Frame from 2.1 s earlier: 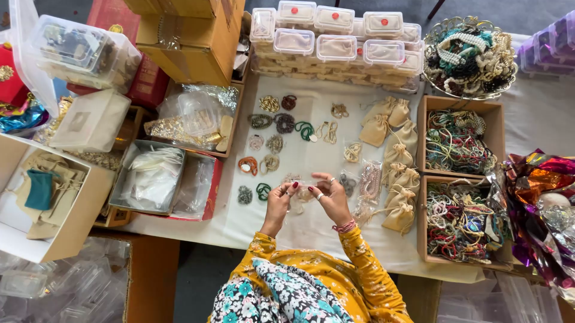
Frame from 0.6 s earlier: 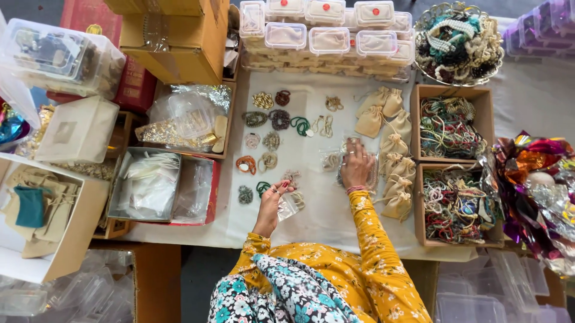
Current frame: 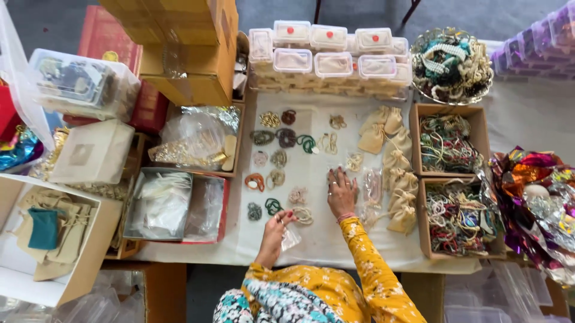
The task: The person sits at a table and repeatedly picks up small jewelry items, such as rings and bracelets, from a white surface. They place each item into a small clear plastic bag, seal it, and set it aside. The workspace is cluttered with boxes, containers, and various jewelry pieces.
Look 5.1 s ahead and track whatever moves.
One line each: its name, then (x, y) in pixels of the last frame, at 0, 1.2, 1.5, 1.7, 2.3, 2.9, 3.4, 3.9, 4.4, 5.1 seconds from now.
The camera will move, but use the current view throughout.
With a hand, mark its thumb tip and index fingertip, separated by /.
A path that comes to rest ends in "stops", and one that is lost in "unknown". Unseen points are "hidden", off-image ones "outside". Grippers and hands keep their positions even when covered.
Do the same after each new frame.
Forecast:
small clear zip bag: (288, 238) (311, 223) (309, 226) (311, 223) (311, 225) (311, 225) (313, 227) (311, 229) stops
left hand: (290, 216)/(292, 212) (306, 220)/(308, 209) (302, 215)/(302, 212) (308, 214)/(299, 217) (313, 219)/(307, 218) (308, 219)/(311, 213) (315, 219)/(302, 213) (312, 222)/(308, 225) (306, 224)/(302, 228) (319, 238)/(318, 207)
right hand: (331, 187)/(331, 170) (320, 221)/(315, 217) (321, 225)/(317, 222) (320, 222)/(321, 221) (313, 223)/(318, 225) (316, 224)/(318, 221) (316, 228)/(324, 218) (315, 228)/(326, 222) (320, 228)/(321, 225) (319, 237)/(312, 233)

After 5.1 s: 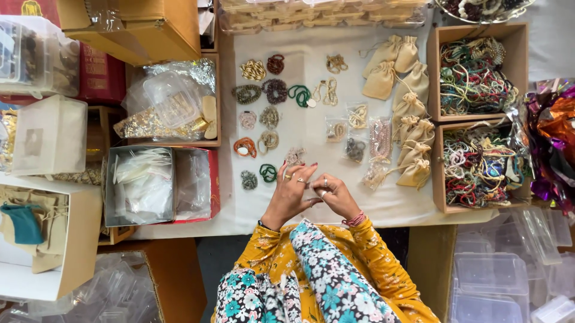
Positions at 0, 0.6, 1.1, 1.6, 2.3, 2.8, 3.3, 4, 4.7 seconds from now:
small clear zip bag: (309, 190) (296, 169) (294, 164) (305, 171) (313, 181) (313, 192) (313, 189) (318, 180) (349, 169)
gold bead bracelet: (336, 64) (336, 64) (332, 66) (305, 171) (310, 186) (313, 196) (313, 194) (318, 182) (352, 173)
left hand: (319, 199)/(316, 166) (304, 168)/(294, 153) (304, 165)/(293, 148) (318, 181)/(304, 157) (318, 195)/(313, 168) (310, 190)/(312, 187) (310, 190)/(311, 181) (306, 179)/(308, 179) (287, 166)/(287, 159)
right hand: (320, 192)/(312, 189) (339, 77)/(349, 64) (330, 68)/(328, 62) (316, 168)/(311, 162) (311, 193)/(315, 181) (320, 192)/(320, 188) (325, 186)/(324, 180) (326, 185)/(325, 178) (336, 178)/(358, 168)

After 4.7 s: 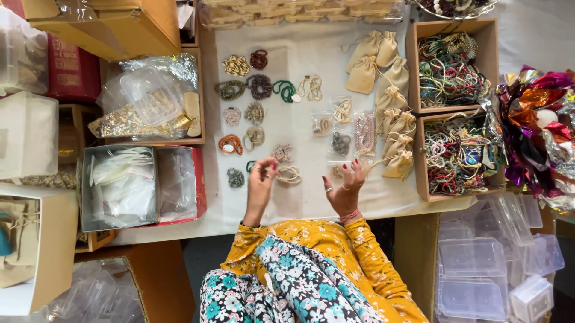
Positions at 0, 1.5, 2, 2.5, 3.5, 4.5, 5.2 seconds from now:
cream pearl strand: (310, 88) hidden hidden (309, 118) (322, 139) (318, 153) (304, 155)
small clear zip bag: hidden hidden hidden hidden (211, 154) (287, 146) (279, 142)
left hand: (275, 168)/(274, 160) (157, 194)/(150, 190) (186, 176)/(170, 162) (172, 176)/(170, 160) (202, 165)/(205, 155) (280, 137)/(291, 135) (293, 138)/(296, 124)
right hand: (324, 177)/(344, 166) (289, 81)/(301, 56) (296, 95)/(294, 80) (315, 112)/(312, 104) (323, 138)/(322, 133) (341, 125)/(334, 135) (308, 141)/(296, 130)

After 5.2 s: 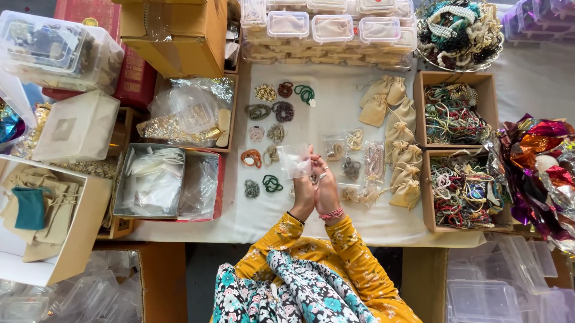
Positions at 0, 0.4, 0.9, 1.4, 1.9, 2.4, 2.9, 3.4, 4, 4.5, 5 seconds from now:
cream pearl strand: (316, 176) (319, 176) (323, 185) (326, 181) (329, 177) (318, 184) (328, 177) (344, 177) (335, 176) (333, 171) (332, 155)
small clear zip bag: (295, 162) (310, 163) (307, 162) (313, 174) (310, 174) (310, 179) (314, 181) (314, 181) (323, 180) (332, 169) (332, 155)
left hand: (308, 160)/(312, 148) (309, 161)/(312, 157) (293, 160)/(289, 151) (318, 169)/(308, 170) (307, 168)/(305, 172) (310, 178)/(304, 175) (319, 189)/(319, 162) (320, 191)/(314, 169) (328, 191)/(325, 166) (331, 180)/(333, 152) (336, 164)/(335, 132)
right hand: (321, 163)/(311, 153) (323, 169)/(320, 156) (322, 170)/(317, 169) (317, 173)/(319, 176) (316, 173)/(320, 176) (313, 186)/(308, 179) (317, 183)/(314, 174) (353, 171)/(349, 163) (339, 182)/(335, 163) (343, 172)/(337, 164) (339, 158)/(336, 146)

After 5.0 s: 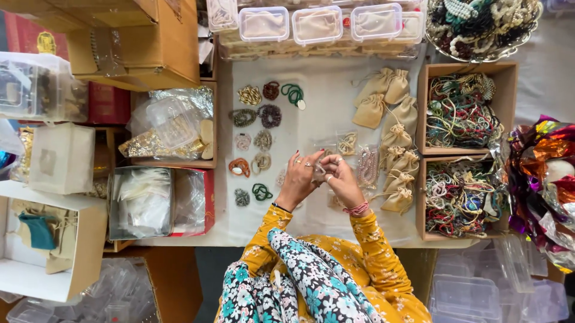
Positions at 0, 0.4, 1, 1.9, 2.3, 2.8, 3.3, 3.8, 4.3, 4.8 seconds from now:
cream pearl strand: (319, 171) (324, 177) (320, 193) (326, 221) (325, 233) (324, 247) (319, 241) (303, 226) (307, 215) (306, 217)
small clear zip bag: (319, 172) (322, 178) (319, 194) (326, 221) (326, 234) (324, 245) (319, 240) (303, 224) (307, 214) (307, 214)
left hand: (324, 180)/(322, 150) (323, 185)/(324, 157) (335, 199)/(322, 168) (333, 213)/(327, 190) (341, 234)/(319, 195) (323, 232)/(321, 228) (314, 227)/(316, 222) (299, 219)/(302, 215) (296, 218)/(300, 212) (297, 212)/(301, 207)
right hand: (326, 175)/(324, 161) (323, 178)/(324, 167) (339, 192)/(341, 174) (329, 210)/(332, 203) (336, 224)/(332, 219) (336, 233)/(337, 219) (328, 230)/(326, 227) (318, 219)/(316, 214) (318, 214)/(317, 211) (317, 212)/(316, 208)

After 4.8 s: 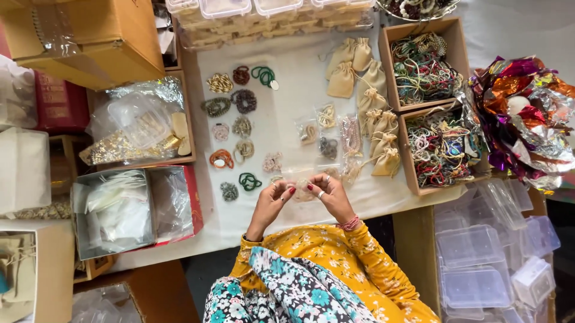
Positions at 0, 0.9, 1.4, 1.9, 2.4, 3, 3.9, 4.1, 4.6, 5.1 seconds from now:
cream pearl strand: (303, 190) (303, 198) (295, 195) (288, 187) (312, 123) (313, 92) stops
small clear zip bag: (303, 188) (304, 196) (296, 193) (288, 187) (312, 123) (313, 92) stops
small clear zip bag: hidden hidden hidden hidden hidden hidden hidden hidden (169, 172) (168, 197)
left hand: (292, 191)/(295, 185) (292, 189)/(293, 188) (285, 185)/(289, 191) (279, 186)/(277, 176) (270, 184)/(271, 177) (256, 185)/(258, 180) (181, 198)/(162, 189) (187, 181)/(171, 173) (157, 179)/(156, 173) (174, 198)/(177, 192)
right hand: (312, 186)/(310, 182) (312, 191)/(319, 185) (305, 198)/(300, 187) (302, 193)/(296, 182) (325, 119)/(321, 117) (318, 84)/(325, 68) (307, 178)/(303, 173) (306, 186)/(301, 181) (306, 193)/(301, 189) (305, 194)/(301, 191)

